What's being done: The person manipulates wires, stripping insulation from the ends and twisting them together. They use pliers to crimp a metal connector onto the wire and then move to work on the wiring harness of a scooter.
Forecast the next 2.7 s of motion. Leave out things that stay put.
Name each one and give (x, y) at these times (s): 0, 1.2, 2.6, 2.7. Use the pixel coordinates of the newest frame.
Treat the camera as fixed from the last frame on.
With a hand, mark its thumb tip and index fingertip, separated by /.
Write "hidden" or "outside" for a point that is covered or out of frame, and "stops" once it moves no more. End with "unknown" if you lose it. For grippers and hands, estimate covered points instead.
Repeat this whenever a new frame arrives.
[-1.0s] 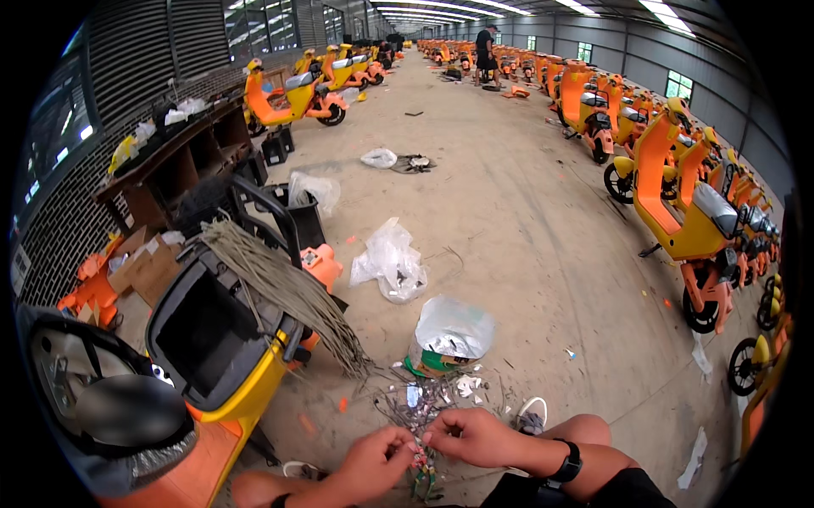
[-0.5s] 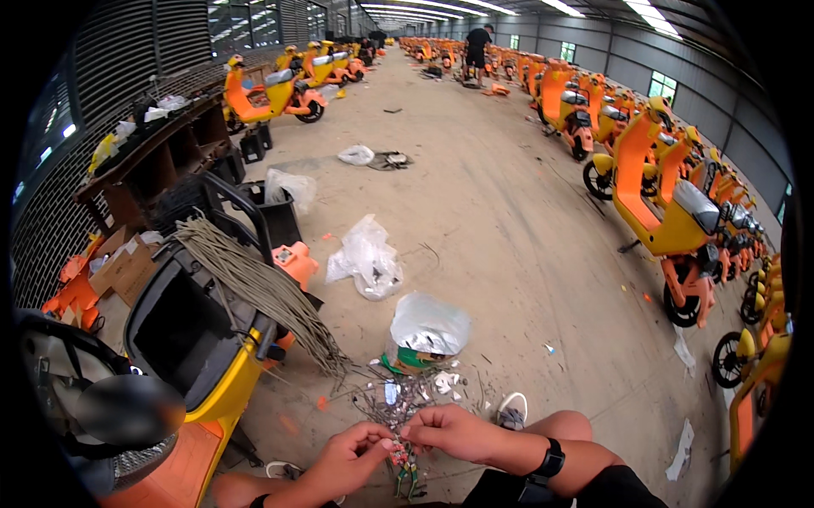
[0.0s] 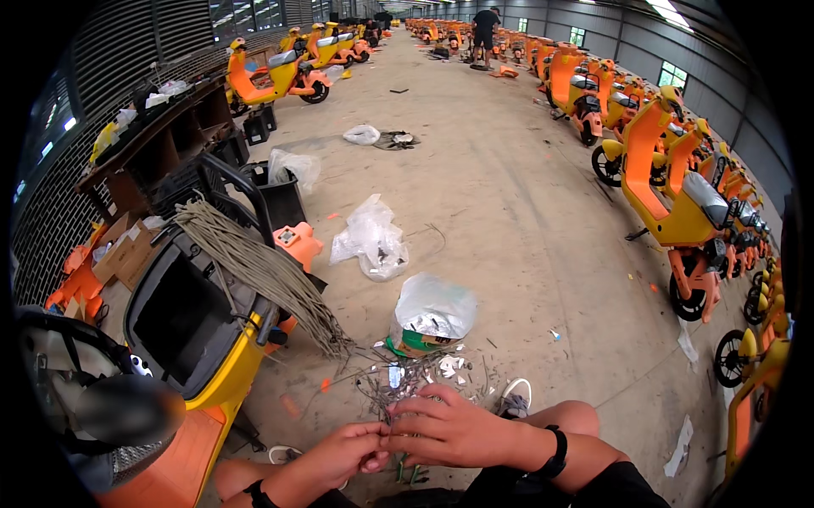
short thin wire: (384, 439) (396, 433) stops
right hand: (413, 457)/(392, 434) (405, 449)/(401, 417) (406, 443)/(404, 441) (406, 443)/(404, 435)

